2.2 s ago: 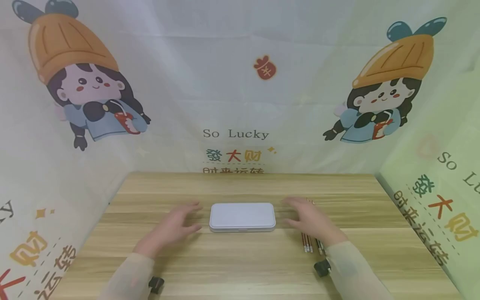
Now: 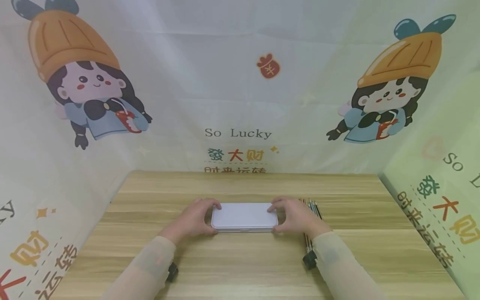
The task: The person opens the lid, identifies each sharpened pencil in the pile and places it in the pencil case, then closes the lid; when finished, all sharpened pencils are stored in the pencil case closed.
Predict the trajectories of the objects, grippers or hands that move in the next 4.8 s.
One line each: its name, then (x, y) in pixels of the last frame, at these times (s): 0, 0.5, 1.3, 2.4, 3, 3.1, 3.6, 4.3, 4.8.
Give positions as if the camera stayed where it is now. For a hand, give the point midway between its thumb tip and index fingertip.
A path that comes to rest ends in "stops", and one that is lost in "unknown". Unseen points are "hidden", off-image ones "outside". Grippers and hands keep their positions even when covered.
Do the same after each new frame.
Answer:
right hand: (263, 215) (263, 215) (263, 215) (263, 206) (263, 197) (263, 195) (263, 189) (263, 188) (265, 181)

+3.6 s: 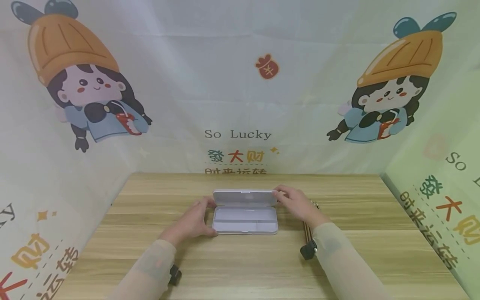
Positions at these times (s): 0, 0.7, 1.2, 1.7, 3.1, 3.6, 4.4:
right hand: (264, 190) (264, 189) (265, 182) (265, 180) (299, 194) (308, 204) (311, 213)

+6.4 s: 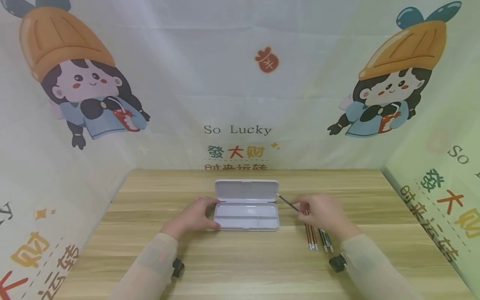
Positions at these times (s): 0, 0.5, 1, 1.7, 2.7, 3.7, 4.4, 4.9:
dark sharpened pencil: (299, 210) (277, 209) (261, 209) (252, 211) (248, 214) stops
right hand: (286, 205) (266, 204) (251, 204) (242, 206) (242, 204) (272, 198) (298, 202) (308, 205)

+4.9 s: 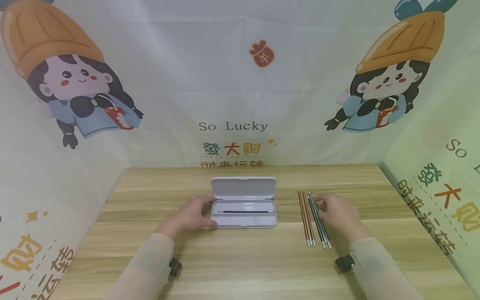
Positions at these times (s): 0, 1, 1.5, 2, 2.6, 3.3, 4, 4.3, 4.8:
silver striped sharpened pencil: (320, 219) (328, 217) (323, 210) (307, 209) (293, 206) (266, 200) (246, 205) (244, 206) (243, 209)
right hand: (306, 202) (308, 204) (307, 201) (294, 204) (279, 200) (254, 198) (237, 202) stops

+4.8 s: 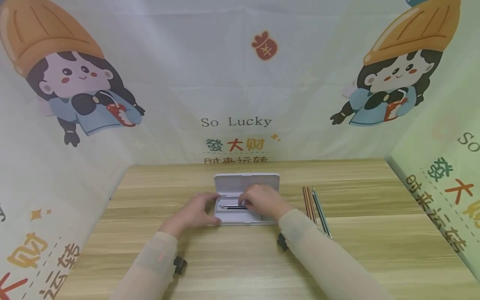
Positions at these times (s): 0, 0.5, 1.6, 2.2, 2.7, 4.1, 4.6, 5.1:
blue sharpened pencil: (322, 212) (322, 212) (322, 212) (322, 212) (322, 212) (325, 202) (314, 194) (297, 194)
right hand: (237, 200) (240, 199) (282, 193) (301, 195) (308, 200) (309, 195) (299, 189) (285, 190)

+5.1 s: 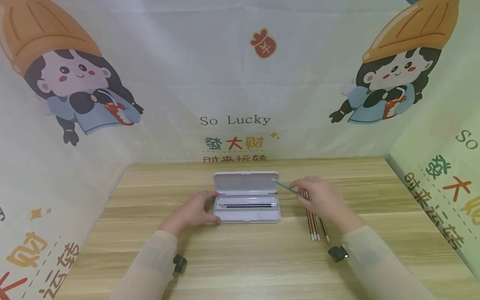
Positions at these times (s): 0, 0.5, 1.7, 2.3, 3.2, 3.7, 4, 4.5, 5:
blue sharpened pencil: (295, 193) (277, 196) (248, 202) stops
right hand: (284, 188) (267, 193) (239, 196) (238, 197) (254, 196) (273, 194) (288, 195) (301, 199) (303, 202)

